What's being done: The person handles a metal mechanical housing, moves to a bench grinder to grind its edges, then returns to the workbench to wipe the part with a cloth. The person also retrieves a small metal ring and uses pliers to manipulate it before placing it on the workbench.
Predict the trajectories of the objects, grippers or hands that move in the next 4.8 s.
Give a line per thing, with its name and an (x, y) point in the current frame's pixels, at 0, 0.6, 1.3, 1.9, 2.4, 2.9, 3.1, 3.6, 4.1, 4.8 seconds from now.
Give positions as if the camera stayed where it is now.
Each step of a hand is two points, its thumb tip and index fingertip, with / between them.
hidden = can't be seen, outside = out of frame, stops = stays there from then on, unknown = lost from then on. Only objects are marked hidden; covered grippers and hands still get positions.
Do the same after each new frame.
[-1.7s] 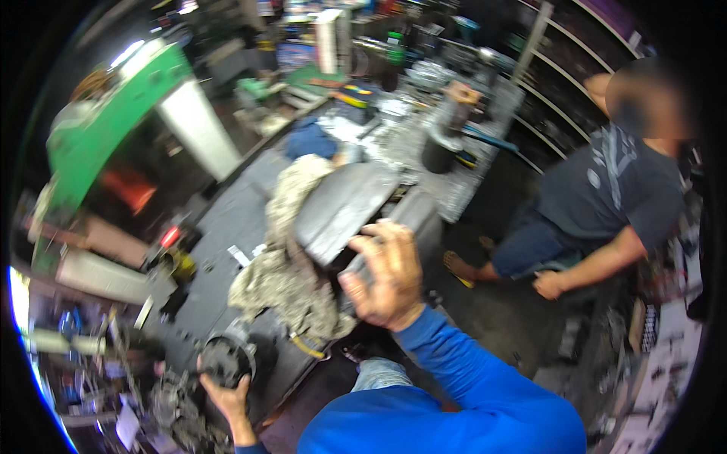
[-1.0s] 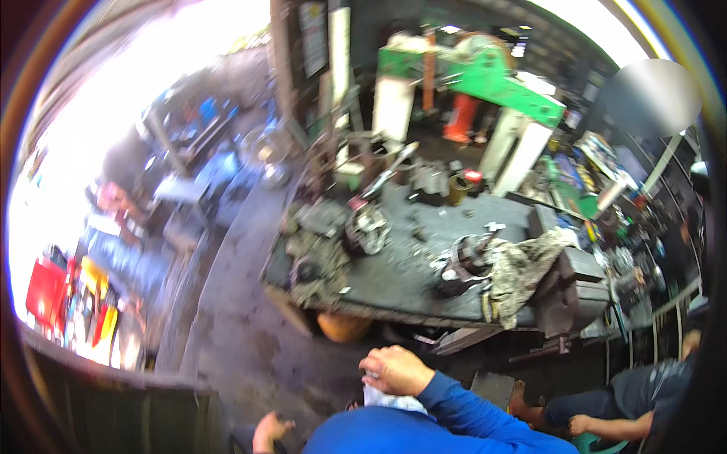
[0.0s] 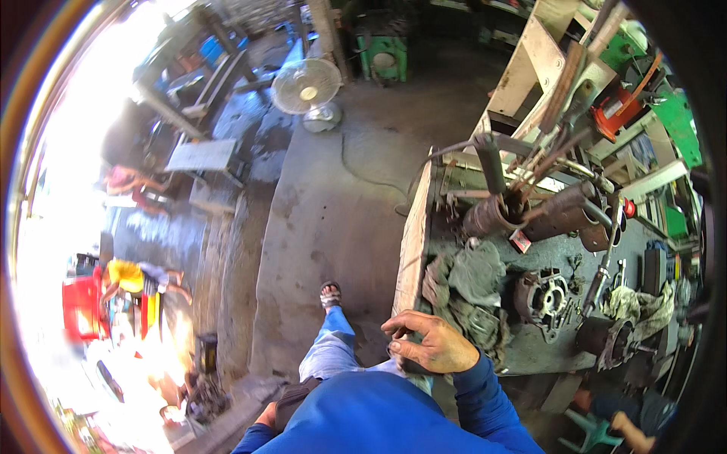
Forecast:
left hand: (288, 401)/(285, 401) (289, 163)/(289, 164) (355, 74)/(362, 70) (465, 37)/(474, 39) outside outside/(595, 9) outside/(592, 4) outside/(583, 3) outside/(582, 3) outside/(594, 6)
right hand: (390, 347)/(384, 330) (345, 224)/(358, 219) (405, 84)/(418, 84) (528, 25)/(541, 27) unknown

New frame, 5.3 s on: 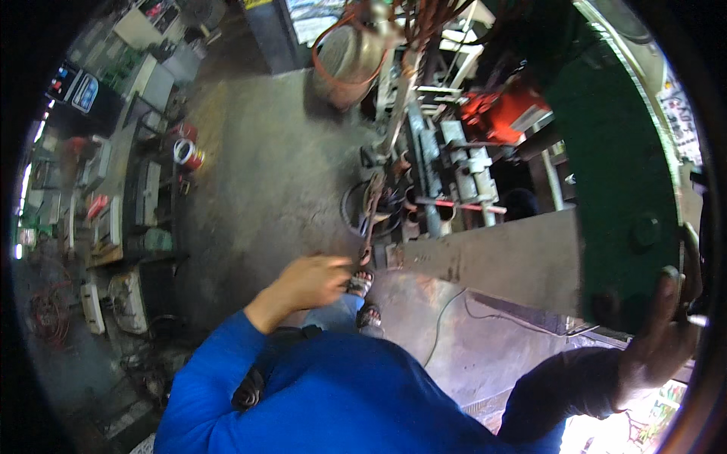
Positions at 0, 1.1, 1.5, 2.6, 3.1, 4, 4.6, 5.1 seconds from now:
curled dark gray abrasive strip: hidden hidden hidden outside (422, 19) (266, 266) (280, 369) outside
left hand: (341, 292)/(347, 272) (249, 123)/(255, 110) outside outside outside (323, 108)/(331, 103) (278, 372)/(286, 371) outside
right hand: (668, 272)/(686, 234) (663, 367)/(656, 362) (616, 417)/(624, 416) outside unknown

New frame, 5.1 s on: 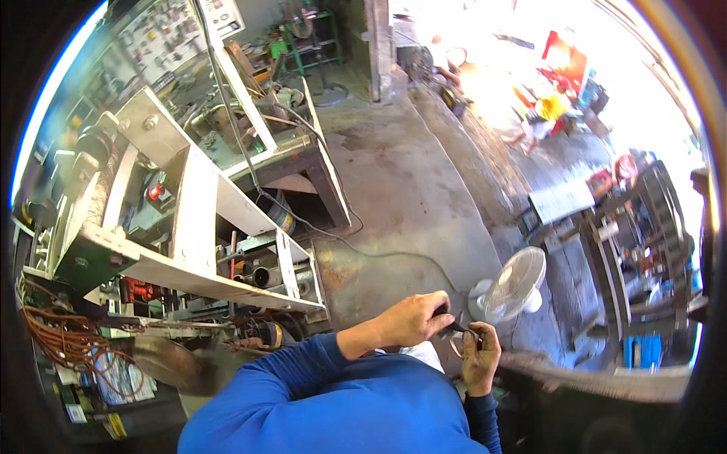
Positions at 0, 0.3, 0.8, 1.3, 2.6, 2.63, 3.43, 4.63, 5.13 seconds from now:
curled dark gray abrasive strip: (454, 326) (468, 226) (428, 96) (381, 46) (249, 60) (248, 61) (221, 98) (181, 107) (140, 117)
left hand: (450, 322)/(444, 314) (463, 213)/(455, 205) (422, 82)/(415, 79) (384, 43)/(381, 46) (256, 58)/(250, 64) (254, 59)/(247, 66) (216, 99)/(215, 108) (186, 104)/(185, 108) (145, 113)/(140, 114)
right hand: (464, 333)/(465, 332) (467, 222)/(465, 239) (434, 111)/(434, 111) (384, 50)/(385, 56) (245, 58)/(244, 58) (243, 60)/(242, 60) (198, 119)/(193, 122) (181, 103)/(178, 109) (136, 157)/(134, 161)

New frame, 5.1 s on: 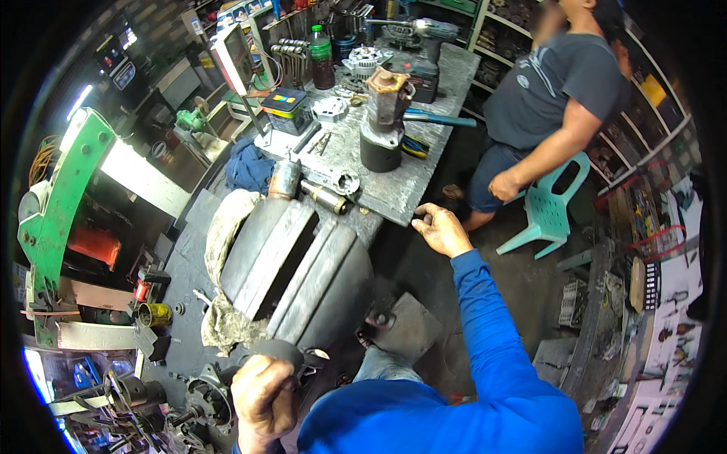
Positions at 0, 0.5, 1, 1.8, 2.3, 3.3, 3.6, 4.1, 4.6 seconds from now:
curled dark gray abrasive strip: (278, 352) (266, 304) (254, 315) (262, 319) (262, 281) (524, 422) (564, 414) (604, 357) (634, 307)
blue handled pliers: (413, 145) (407, 144) (416, 163) (418, 162) (416, 151) hidden hidden hidden hidden
left hand: (281, 374)/(287, 361) (272, 326)/(263, 306) (268, 336)/(249, 307) (265, 337)/(251, 319) (270, 302)/(264, 284) (519, 420)/(518, 416) (563, 415)/(564, 408) (603, 352)/(604, 352) (627, 300)/(632, 303)
right hand: (414, 224)/(419, 214) (407, 157)/(408, 135) (416, 147)/(416, 139) (424, 178)/(428, 162) (423, 219)/(424, 211) (523, 431)/(528, 421) (562, 421)/(561, 421) (604, 362)/(602, 363) (638, 308)/(638, 311)

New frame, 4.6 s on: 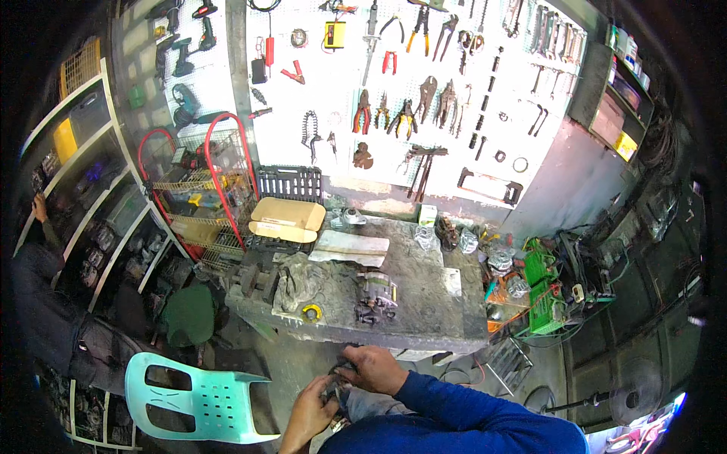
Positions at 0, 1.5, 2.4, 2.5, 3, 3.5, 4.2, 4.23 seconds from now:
curled dark gray abrasive strip: (338, 372) hidden hidden hidden hidden (290, 212) (294, 231) (295, 231)
yellow and black handled pliers: (406, 119) (406, 119) (408, 120) (407, 119) (397, 135) (319, 201) (310, 215) (310, 215)
left hand: (331, 400)/(332, 375) (281, 248)/(285, 235) (291, 251)/(292, 240) (292, 255)/(293, 246) (290, 243)/(289, 230) (289, 225)/(292, 201) (294, 245)/(299, 221) (294, 246)/(299, 222)
right hand: (341, 368)/(345, 355) (397, 150)/(410, 142) (395, 142)/(406, 144) (393, 140)/(406, 143) (385, 162)/(389, 157) (331, 236)/(326, 234) (324, 248)/(325, 248) (324, 249)/(326, 248)

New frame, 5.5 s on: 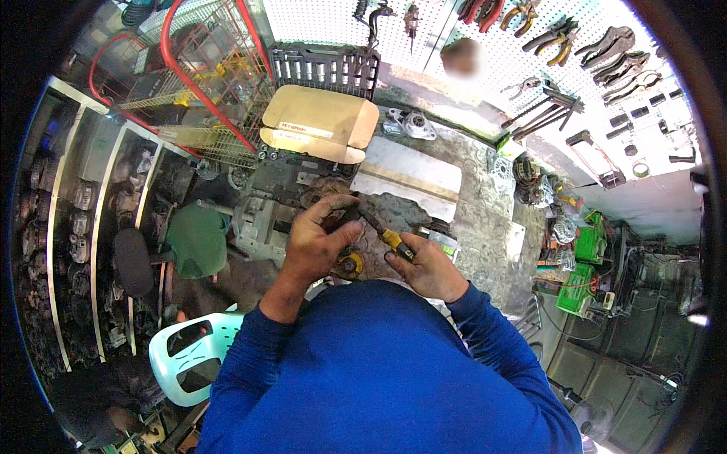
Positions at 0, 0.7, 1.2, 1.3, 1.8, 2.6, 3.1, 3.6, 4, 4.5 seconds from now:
curled dark gray abrasive strip: (350, 211) (356, 213) (355, 218) (355, 223) (359, 221) (350, 217) (357, 218) (365, 214) (366, 210) (373, 195)
left hand: (357, 228)/(353, 199) (359, 230)/(361, 204) (363, 227)/(358, 222) (366, 229)/(359, 226) (369, 230)/(366, 225) (359, 224)/(355, 206) (363, 232)/(363, 210) (358, 240)/(366, 196) (359, 236)/(363, 186) (349, 241)/(375, 189)
right hand: (388, 257)/(392, 242) (386, 254)/(393, 243) (382, 255)/(385, 246) (384, 257)/(386, 248) (387, 258)/(392, 248) (398, 260)/(398, 251) (396, 264)/(401, 264) (395, 263)/(404, 268) (395, 262)/(404, 268) (391, 259)/(396, 265)

